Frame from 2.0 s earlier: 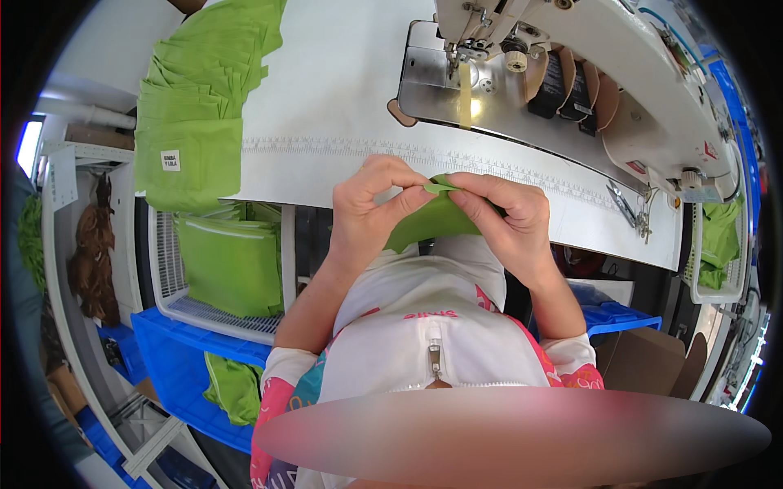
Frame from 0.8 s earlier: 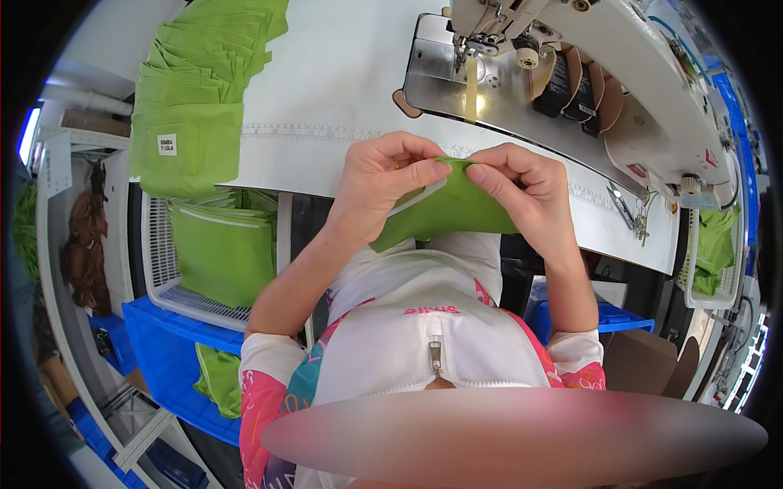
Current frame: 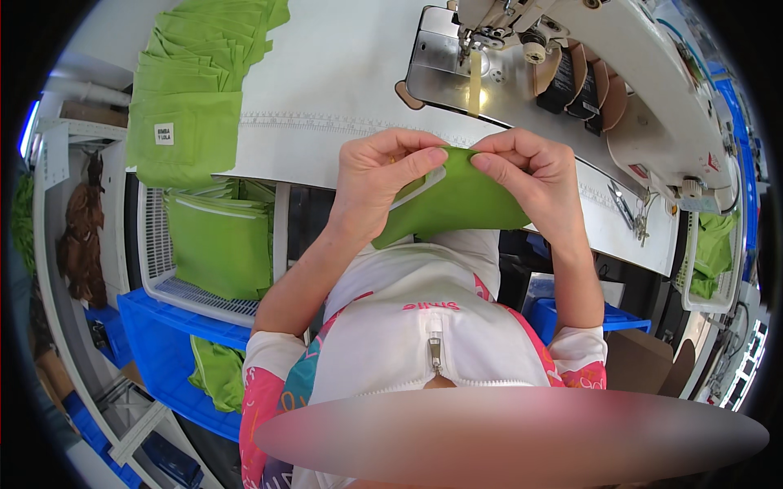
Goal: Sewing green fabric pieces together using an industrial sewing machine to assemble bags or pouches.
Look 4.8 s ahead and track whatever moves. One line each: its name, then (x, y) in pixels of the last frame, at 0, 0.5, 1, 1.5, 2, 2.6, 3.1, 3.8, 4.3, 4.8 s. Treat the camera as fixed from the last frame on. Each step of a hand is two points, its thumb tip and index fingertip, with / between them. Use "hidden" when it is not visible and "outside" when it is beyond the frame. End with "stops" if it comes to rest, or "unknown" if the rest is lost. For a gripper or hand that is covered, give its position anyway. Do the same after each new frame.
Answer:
green fabric panel with a long slit: (451, 198) (450, 195) (450, 195) (451, 193) (323, 169) (370, 95) (371, 92) stops
left hand: (435, 153)/(441, 142) (432, 155)/(434, 141) (431, 155)/(437, 145) (432, 149)/(437, 144) (352, 96)/(345, 89) (455, 71)/(443, 67) (450, 62)/(446, 60) (452, 55)/(444, 50) stops
right hand: (480, 158)/(477, 154) (479, 161)/(477, 160) (480, 158)/(478, 157) (483, 154)/(478, 154) (378, 149)/(367, 126) (470, 107)/(467, 92) (471, 100)/(474, 95) (472, 96)/(473, 88) stops

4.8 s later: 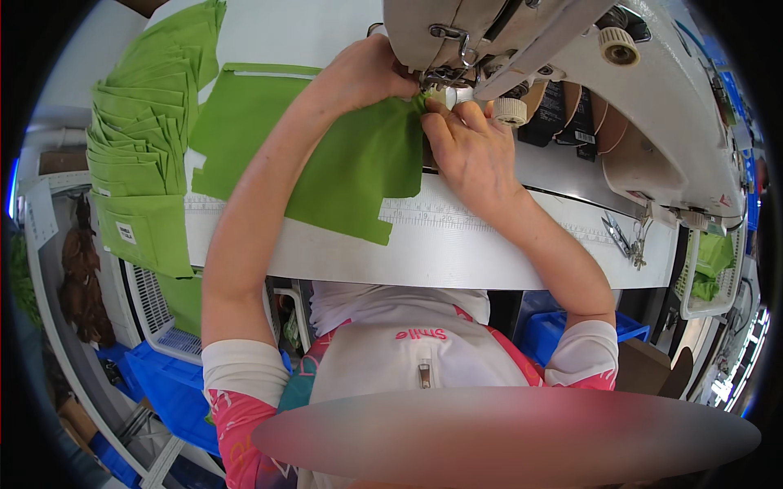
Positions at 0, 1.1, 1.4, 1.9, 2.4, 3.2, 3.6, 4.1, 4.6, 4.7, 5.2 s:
green fabric panel with a long slit: (318, 148) (331, 142) (328, 144) (330, 141) (329, 141) (318, 149) (314, 149) (311, 140) stops
left hand: (411, 86)/(402, 73) (412, 88)/(412, 77) (409, 88)/(410, 77) (416, 84)/(411, 74) (418, 81)/(411, 75) (376, 101)/(379, 77) (382, 116)/(384, 102) (402, 139)/(410, 118) (418, 157)/(436, 145) (422, 168)/(433, 159) (410, 324)/(414, 321)
right hand: (437, 134)/(437, 130) (753, 188)/(748, 184) (730, 214)/(724, 193) (615, 181)/(616, 164) (441, 81)/(445, 75) (438, 121)/(440, 117) (429, 138)/(423, 130) (429, 141)/(422, 130) (430, 219)/(424, 213) (435, 213)/(426, 210) (539, 283)/(542, 265)

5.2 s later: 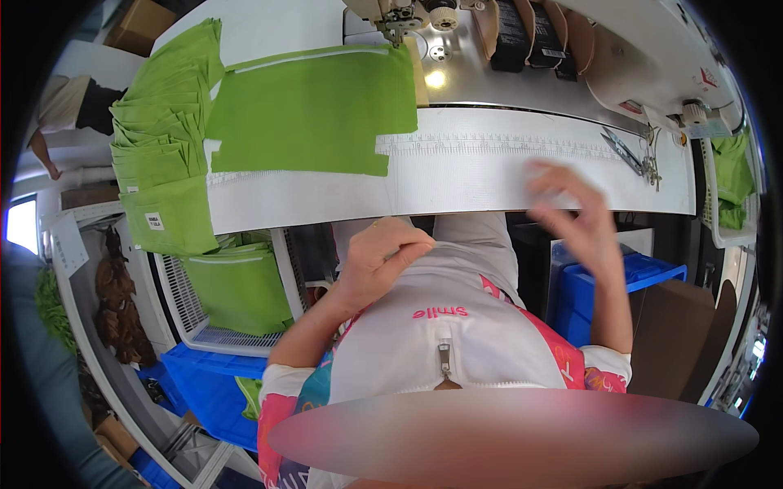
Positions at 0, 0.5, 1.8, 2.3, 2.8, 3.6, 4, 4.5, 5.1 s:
metal thread snips: (623, 152) (561, 188) (617, 132) (621, 133) (622, 146) stops
thin green sewing thread: hidden hidden hidden hidden (374, 106) (392, 116) stops
left hand: (425, 257)/(428, 253) (388, 224)/(400, 225) (357, 321)/(348, 308) (356, 229)/(355, 217) (396, 49)/(392, 47) (397, 45)/(397, 44) stops
right hand: (550, 200)/(549, 182) (565, 174)/(551, 172) (612, 124)/(621, 114) (616, 124)/(624, 119) (539, 137)/(537, 118) (459, 42)/(466, 47) (466, 45)/(471, 45) stops

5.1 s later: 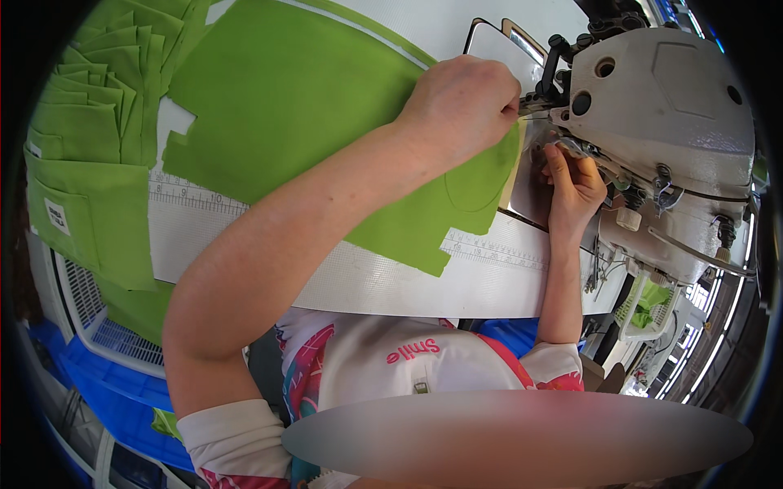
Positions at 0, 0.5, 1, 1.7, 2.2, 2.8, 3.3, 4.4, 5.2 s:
green fabric panel with a long slit: (334, 122) (334, 122) (334, 122) (334, 122) (334, 122) (334, 122) (334, 122) (354, 189) (479, 293)
thin green sewing thread: (448, 189) (446, 191) (441, 189) (437, 186) (434, 182) (521, 128) (556, 191) hidden hidden
left hand: (510, 112)/(501, 106) (507, 112)/(499, 106) (502, 112)/(497, 103) (501, 112)/(494, 102) (504, 114)/(495, 100) (506, 115)/(494, 101) (498, 112)/(490, 101) (489, 191)/(474, 169) (512, 287)/(521, 271)
right hand: (550, 147)/(552, 150) (540, 137)/(544, 124) (524, 129)/(524, 115) (524, 128)/(523, 119) (519, 126)/(518, 119) (536, 150)/(534, 145) (607, 225)/(601, 222) (521, 253)/(535, 240) (550, 294)/(538, 281)

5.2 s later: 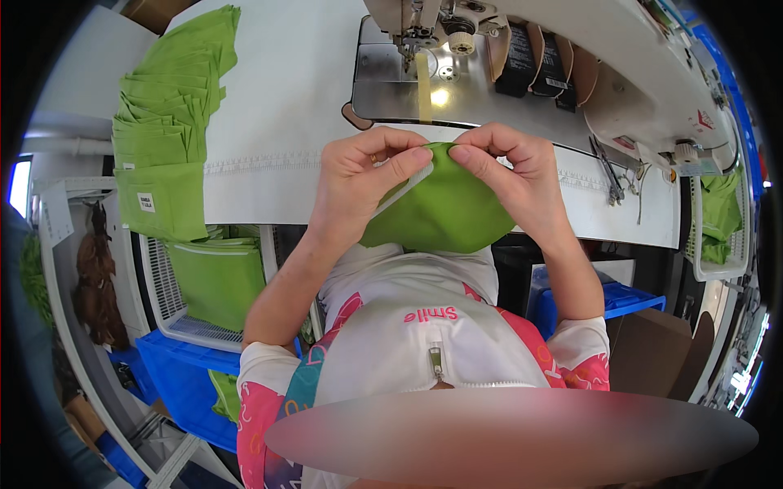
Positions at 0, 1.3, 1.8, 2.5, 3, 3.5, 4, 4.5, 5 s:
green fabric panel with a long slit: (440, 202) (439, 204) (245, 174) (315, 132) (325, 132) (325, 128) (324, 126) (321, 123) (318, 117)
left hand: (418, 158)/(424, 145) (398, 160)/(407, 152) (338, 102)/(334, 97) (401, 77)/(395, 75) (401, 68)/(396, 66) (403, 62)/(395, 56) (403, 62)/(395, 54) (402, 58)/(394, 52) (403, 101)/(403, 74)
right hand: (460, 153)/(454, 151) (444, 164)/(444, 160) (357, 153)/(351, 134) (424, 114)/(422, 102) (433, 100)/(424, 88) (436, 96)/(427, 85) stops

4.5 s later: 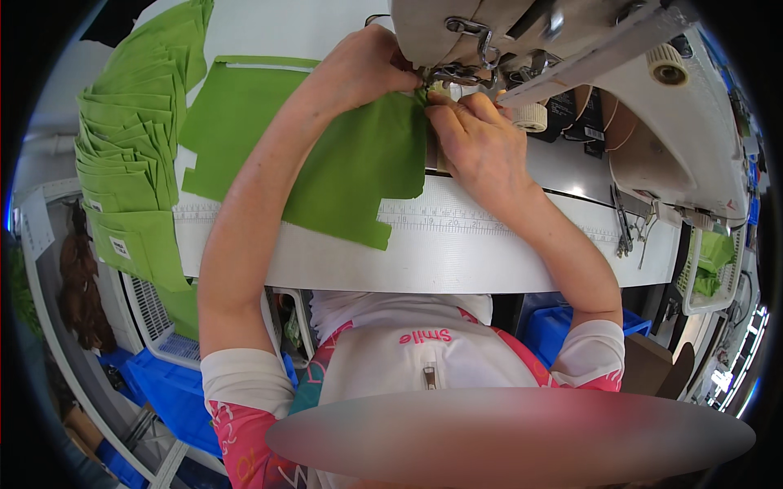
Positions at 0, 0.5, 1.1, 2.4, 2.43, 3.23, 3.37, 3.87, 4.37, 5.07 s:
green fabric panel with a long slit: (308, 148) (305, 143) (310, 140) (307, 127) (305, 128) (306, 133) (308, 132) (306, 133) (307, 128) (302, 133)
left hand: (412, 78)/(402, 66) (413, 141)/(415, 104) (399, 132)/(422, 114) (405, 121)/(413, 111) (407, 120)/(414, 111) (408, 131)/(414, 119) (409, 129)/(415, 114) (407, 132)/(413, 118) (412, 130)/(416, 117) (408, 130)/(409, 122)
right hand: (452, 129)/(437, 110) (449, 124)/(441, 112) (467, 112)/(451, 93) (534, 79)/(534, 77) (535, 75)/(536, 75) (467, 111)/(442, 92) (466, 121)/(439, 94) (467, 121)/(441, 97) unknown

